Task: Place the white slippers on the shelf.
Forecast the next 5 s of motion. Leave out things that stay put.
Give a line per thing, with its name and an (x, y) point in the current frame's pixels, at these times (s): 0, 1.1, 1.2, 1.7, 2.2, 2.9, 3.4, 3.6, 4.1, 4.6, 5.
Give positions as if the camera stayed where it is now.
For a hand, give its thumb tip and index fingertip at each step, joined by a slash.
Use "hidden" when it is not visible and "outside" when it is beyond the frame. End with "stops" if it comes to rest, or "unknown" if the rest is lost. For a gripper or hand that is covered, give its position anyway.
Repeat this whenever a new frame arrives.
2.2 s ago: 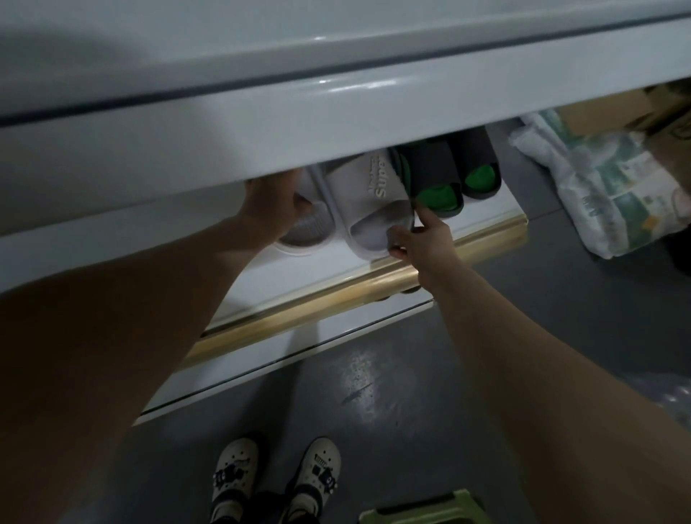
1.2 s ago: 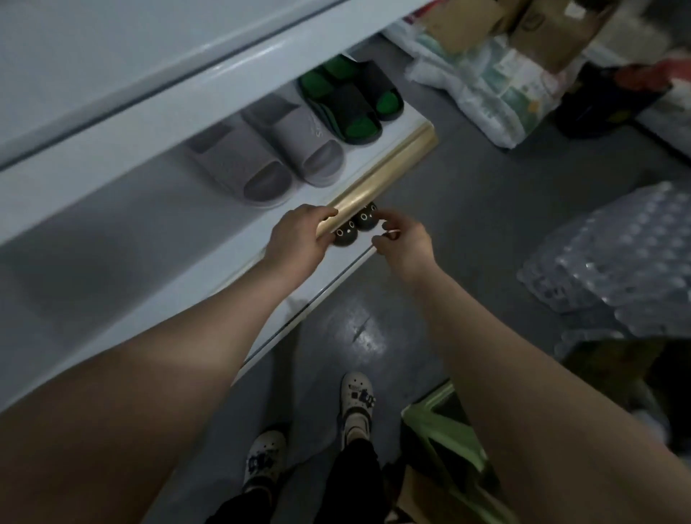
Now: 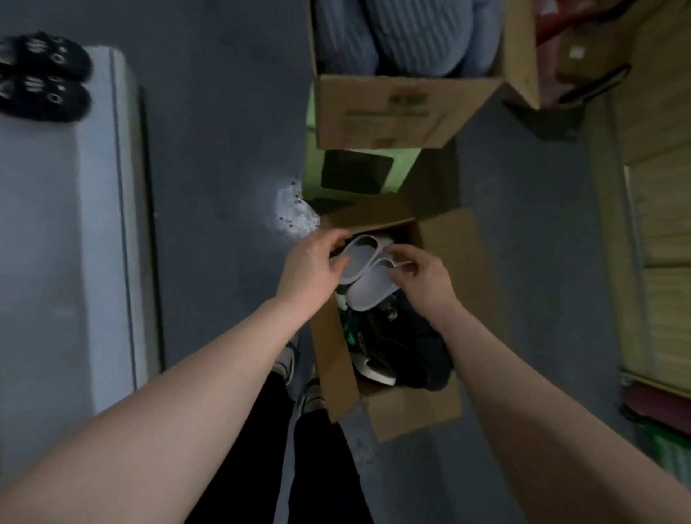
white slipper: (357, 257) (359, 254) (359, 254) (380, 263) (388, 289) (378, 326) (341, 325) (302, 318) (111, 297) outside outside
white slipper: (377, 284) (382, 278) (381, 280) (386, 309) (391, 336) (400, 286) (371, 289) (341, 277) (150, 215) outside outside
left hand: (347, 256)/(351, 233) (375, 269)/(372, 256) (374, 268)/(371, 263) (386, 282)/(387, 275) (388, 306)/(393, 302) (398, 317)/(400, 307) (361, 295)/(357, 307) (327, 285)/(326, 294) (122, 276)/(96, 231) outside outside
right hand: (393, 273)/(385, 254) (389, 272)/(406, 258) (386, 274)/(406, 258) (390, 286)/(412, 273) (428, 302)/(432, 287) (420, 313)/(424, 316) (408, 297)/(416, 276) (378, 293)/(387, 276) (247, 259)/(244, 234) (28, 228)/(24, 191) outside

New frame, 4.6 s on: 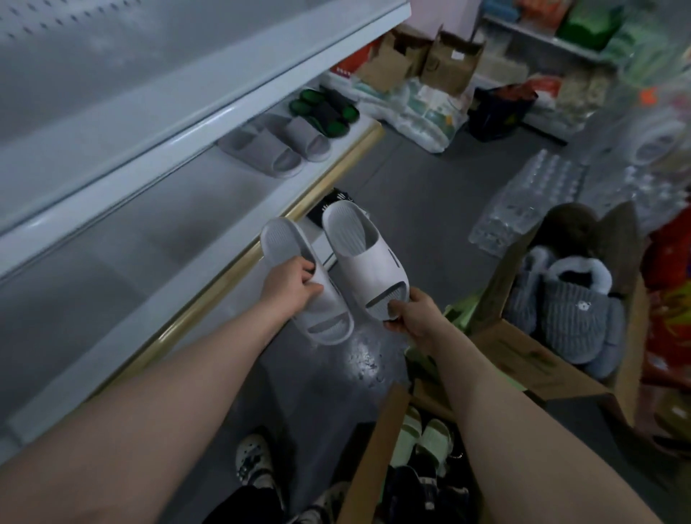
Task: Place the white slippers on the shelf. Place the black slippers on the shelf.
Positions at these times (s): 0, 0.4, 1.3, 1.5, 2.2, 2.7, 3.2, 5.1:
white slipper: (307, 283) (269, 256) (224, 226) (222, 221) (227, 216) (211, 208) stops
white slipper: (365, 260) (315, 230) (248, 181) (244, 180) (224, 178) stops
left hand: (322, 286)/(312, 268) (280, 254)/(274, 244) (231, 215)/(217, 200) (229, 211)/(218, 200) (233, 213)/(221, 194) (272, 244)/(270, 226) (343, 344)/(346, 324) (421, 496)/(417, 470)
right hand: (388, 310)/(391, 296) (342, 280)/(347, 267) (267, 204)/(270, 189) (261, 202)/(267, 183) (287, 212)/(278, 200) (311, 257)/(309, 240) (364, 369)/(368, 352) outside

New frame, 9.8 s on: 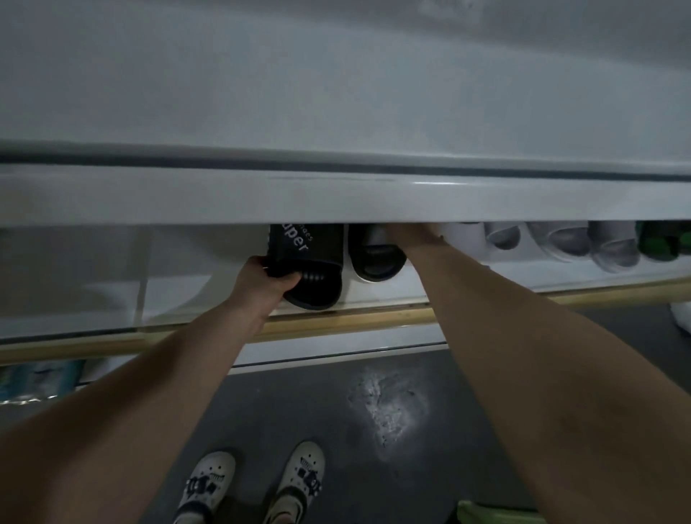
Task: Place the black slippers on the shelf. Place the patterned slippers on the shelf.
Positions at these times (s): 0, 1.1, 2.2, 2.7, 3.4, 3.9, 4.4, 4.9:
black slipper with white lettering: (306, 257) (311, 230) stops
black slipper with white lettering: (377, 246) (367, 219) stops
left hand: (299, 278)/(288, 267) (333, 329)/(329, 297) outside outside outside outside outside outside
right hand: (368, 210)/(381, 207) (400, 344)/(427, 310) outside outside outside outside outside outside

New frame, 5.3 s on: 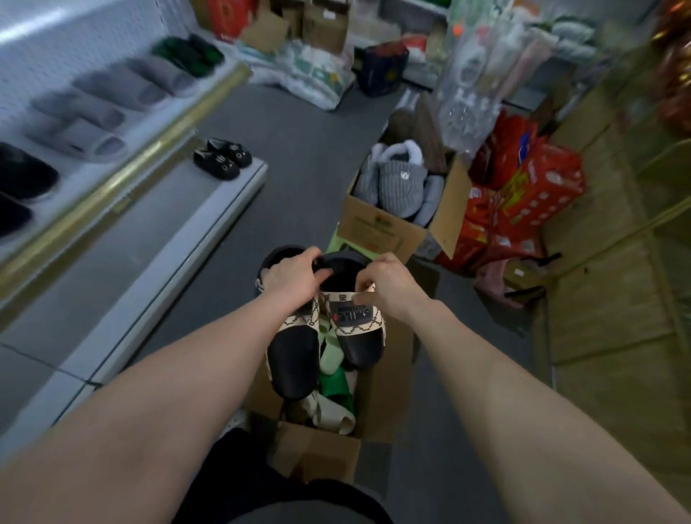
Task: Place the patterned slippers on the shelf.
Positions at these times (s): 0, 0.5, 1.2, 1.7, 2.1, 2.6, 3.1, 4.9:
beige and black patterned slipper: (292, 322) (266, 287) (236, 284) (295, 250) (309, 265) (174, 313) outside outside
beige and black patterned slipper: (352, 310) (331, 285) (315, 295) (328, 294) (325, 209) (241, 262) (32, 268) outside
left hand: (331, 267)/(321, 257) (316, 242)/(312, 214) (294, 260)/(297, 188) (297, 240)/(301, 204) (302, 248)/(301, 262) (188, 289)/(176, 299) outside outside
right hand: (354, 299)/(358, 294) (332, 253)/(321, 216) (301, 244)/(301, 218) (337, 230)/(340, 216) (357, 220)/(368, 212) (259, 244)/(292, 230) (80, 269)/(100, 262) outside

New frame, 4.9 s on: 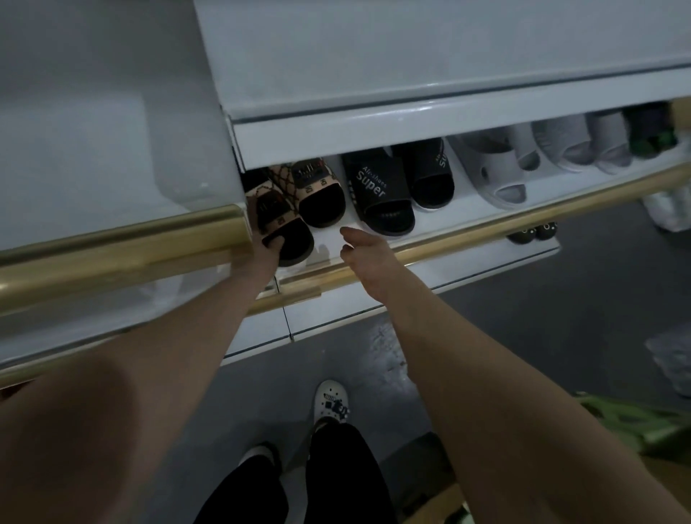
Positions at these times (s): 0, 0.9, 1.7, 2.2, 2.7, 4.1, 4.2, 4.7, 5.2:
beige and black patterned slipper: (275, 219) (204, 264) (204, 264) (204, 264) (204, 264) (254, 255) (261, 245) (266, 202) (265, 201)
beige and black patterned slipper: (311, 190) (311, 190) (311, 190) (311, 190) (311, 190) (311, 190) (311, 190) (311, 190) (323, 182)
left hand: (280, 234)/(259, 210) (472, 449)/(476, 409) outside outside (364, 427)/(361, 394) (231, 272)/(212, 270) (245, 271)/(229, 271) (267, 251)/(247, 249) (273, 241)/(251, 230)
right hand: (344, 259)/(342, 236) (501, 504)/(512, 446) outside outside (413, 467)/(407, 435) (269, 273)/(266, 256) (279, 275)/(278, 261) (304, 246)/(308, 231) (307, 237)/(327, 219)

